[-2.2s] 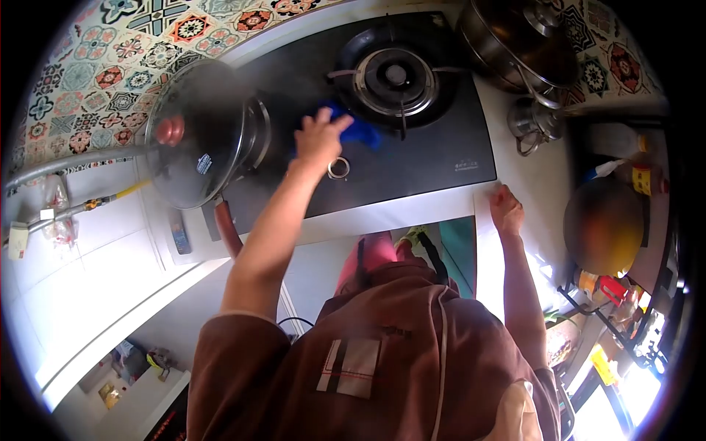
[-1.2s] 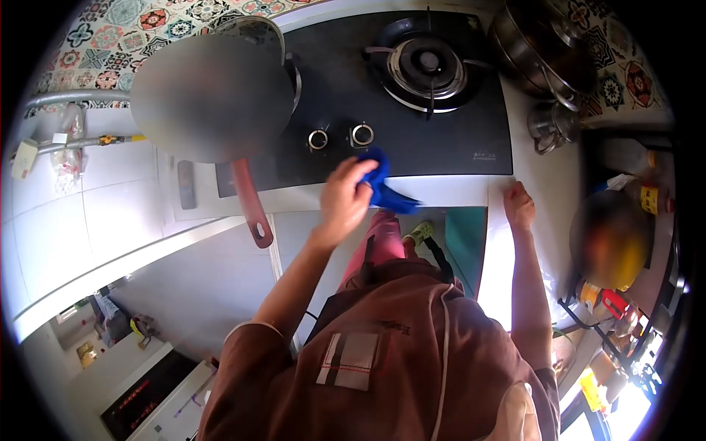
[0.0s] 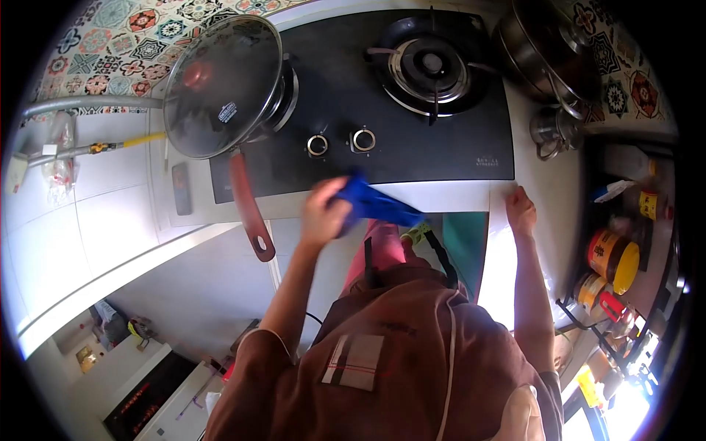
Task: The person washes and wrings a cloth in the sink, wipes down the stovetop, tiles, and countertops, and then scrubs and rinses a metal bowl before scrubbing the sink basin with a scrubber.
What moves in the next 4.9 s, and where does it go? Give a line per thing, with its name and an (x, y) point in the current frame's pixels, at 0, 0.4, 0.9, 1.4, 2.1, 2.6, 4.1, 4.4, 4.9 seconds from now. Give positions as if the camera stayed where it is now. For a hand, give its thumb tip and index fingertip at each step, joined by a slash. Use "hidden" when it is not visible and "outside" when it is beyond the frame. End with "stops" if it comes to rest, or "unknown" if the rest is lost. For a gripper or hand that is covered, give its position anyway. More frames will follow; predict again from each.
small blue cleaning cloth: (370, 204) (372, 186) (477, 186) (419, 176) (542, 216) (542, 259) stops
steel steamer pot with glass lid: (548, 53) (548, 53) (548, 53) (548, 53) (548, 53) (548, 53) (498, 1) (460, 20) (473, 33)
left hand: (347, 202)/(345, 179) (380, 183)/(366, 155) (507, 200)/(512, 181) (409, 211)/(410, 180) (535, 252)/(546, 235) (531, 69)/(524, 59) outside (412, 29)/(385, 8) (399, 31)/(372, 17)
right hand: (513, 194)/(515, 196) (512, 195)/(514, 196) (529, 217)/(526, 214) (531, 305)/(528, 299) (525, 307)/(521, 303) (581, 174)/(567, 159) (561, 102)/(566, 102) (521, 111)/(529, 112) (524, 127)/(521, 109)

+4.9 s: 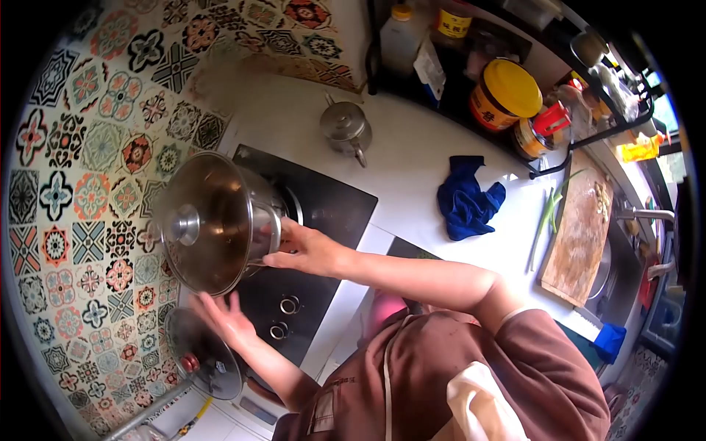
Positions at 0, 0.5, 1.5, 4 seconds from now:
small blue cleaning cloth: (469, 198) (469, 198) (346, 296) hidden
small steel teapot: (345, 127) (345, 127) (420, 125) (427, 121)
left hand: (201, 298)/(193, 291) (440, 247)/(436, 213) (316, 326)/(312, 276) unknown
right hand: (272, 256)/(270, 234) (366, 149)/(364, 146) (444, 141)/(446, 147) unknown

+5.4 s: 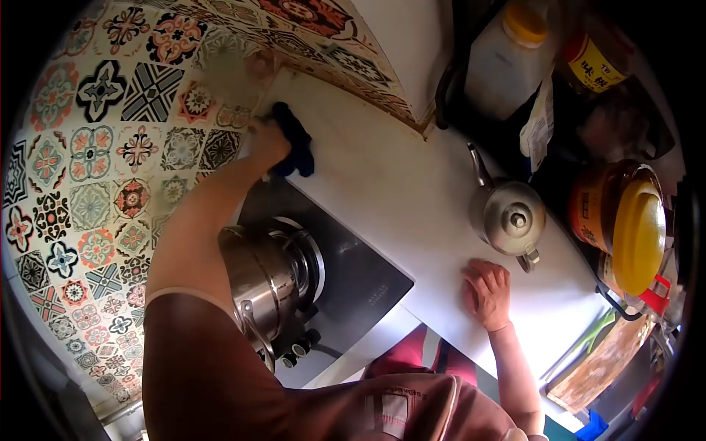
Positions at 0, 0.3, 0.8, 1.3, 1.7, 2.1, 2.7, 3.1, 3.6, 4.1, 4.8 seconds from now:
small blue cleaning cloth: (291, 141) (310, 155) (365, 214) (314, 104) (364, 152) (511, 317) (403, 229) (517, 323) (443, 298) (576, 328) (605, 375)
green onion: (590, 335) (590, 335) (590, 335) (590, 335) (590, 335) (590, 335) (590, 335) (590, 335) (590, 335) (620, 356) (624, 349)
left hand: (284, 146)/(271, 127) (308, 157)/(293, 131) (336, 205)/(349, 180) (306, 86)/(300, 82) (359, 153)/(348, 127) (507, 322)/(514, 303) (404, 243)/(382, 221) (514, 332)/(517, 318) (444, 313)/(442, 289) (561, 345)/(581, 332) (616, 365)/(626, 354)
right hand: (470, 285)/(468, 272) (473, 288)/(470, 273) (471, 292)/(469, 279) (473, 288)/(470, 271) (475, 291)/(474, 278) (529, 353)/(527, 353) (530, 396)/(528, 395) (539, 382)/(538, 378) (557, 372)/(569, 367) (591, 392)/(602, 391) (612, 372)/(615, 375)

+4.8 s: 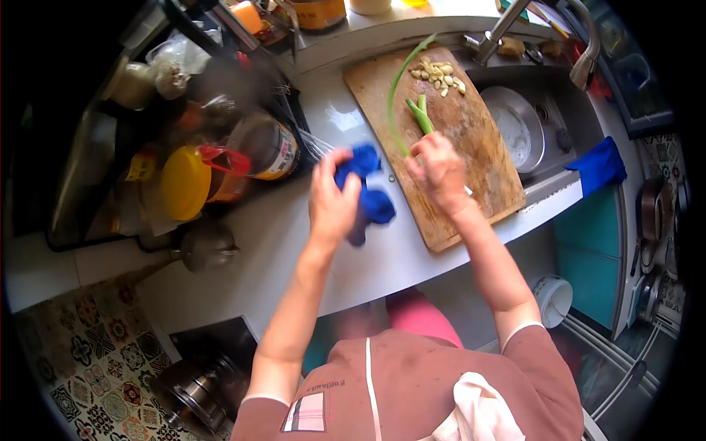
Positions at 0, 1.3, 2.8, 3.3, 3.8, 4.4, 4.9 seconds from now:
small blue cleaning cloth: (364, 190) (268, 290) (313, 291) (389, 275) (395, 262) (431, 267) (495, 245)
green onion: (428, 127) (437, 143) stops
left hand: (351, 173)/(347, 153) (260, 299)/(251, 274) (323, 303)/(318, 287) (375, 270)/(386, 248) (410, 267)/(421, 249) (434, 278)/(429, 258) (501, 250)/(490, 237)
right hand: (412, 161)/(417, 156) (390, 294)/(380, 300) (407, 272)/(391, 281) (415, 269)/(399, 276) (413, 266)/(396, 274) (466, 260)/(455, 264) (554, 256)/(547, 258)

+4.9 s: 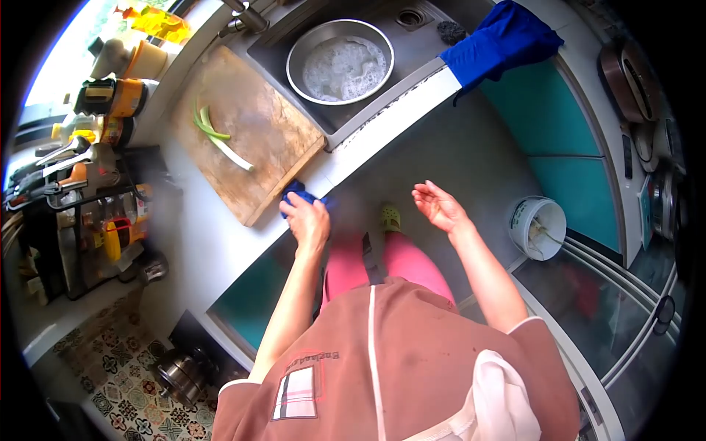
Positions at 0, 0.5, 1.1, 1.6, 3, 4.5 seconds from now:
small blue cleaning cloth: (302, 202) (370, 130) (489, 77) (614, 235) (596, 66) outside
left hand: (315, 204)/(289, 197) (393, 131)/(359, 117) (475, 47)/(485, 53) (624, 226)/(616, 222) (543, 49)/(543, 28) (536, 44)/(541, 32)
right hand: (429, 182)/(418, 188) (501, 169)/(491, 170) (577, 197)/(572, 192) (607, 246)/(609, 245) (593, 65)/(602, 69) outside

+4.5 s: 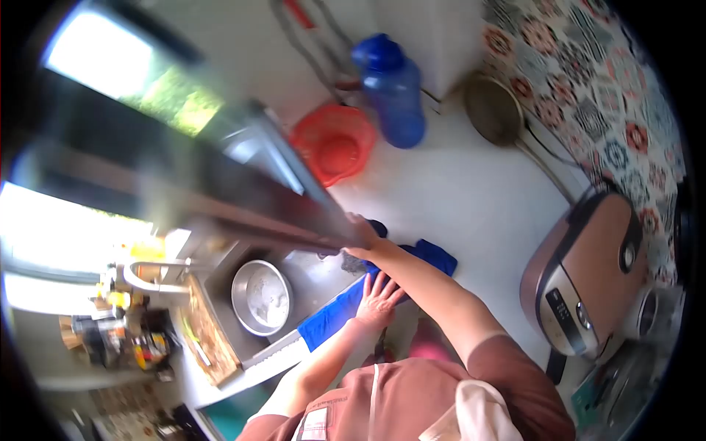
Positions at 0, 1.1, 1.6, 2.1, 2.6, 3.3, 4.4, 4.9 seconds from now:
small blue cleaning cloth: (373, 232) (220, 358) (192, 326) (193, 354) (179, 323) (188, 344) (210, 358) (206, 371)
green onion: (194, 342) (194, 342) (184, 343) (166, 353) (163, 370) (164, 344) (138, 361) (138, 361)
wooden cutting board: (210, 334) (210, 334) (210, 334) (210, 334) (210, 334) (210, 334) (203, 338) (200, 351)
left hand: (391, 307)/(405, 285) (214, 398)/(211, 397) (189, 351)/(184, 350) (167, 342)/(165, 334) (176, 367)/(174, 360) (184, 329)/(179, 324) (186, 353)/(193, 356) (187, 368)/(191, 368)
right hand: (343, 241)/(340, 232) (206, 349)/(211, 345) (193, 329)/(186, 320) (197, 351)/(188, 350) (180, 329)/(179, 331) (190, 361)/(190, 362) (199, 347)/(206, 336) (198, 365)/(204, 354)

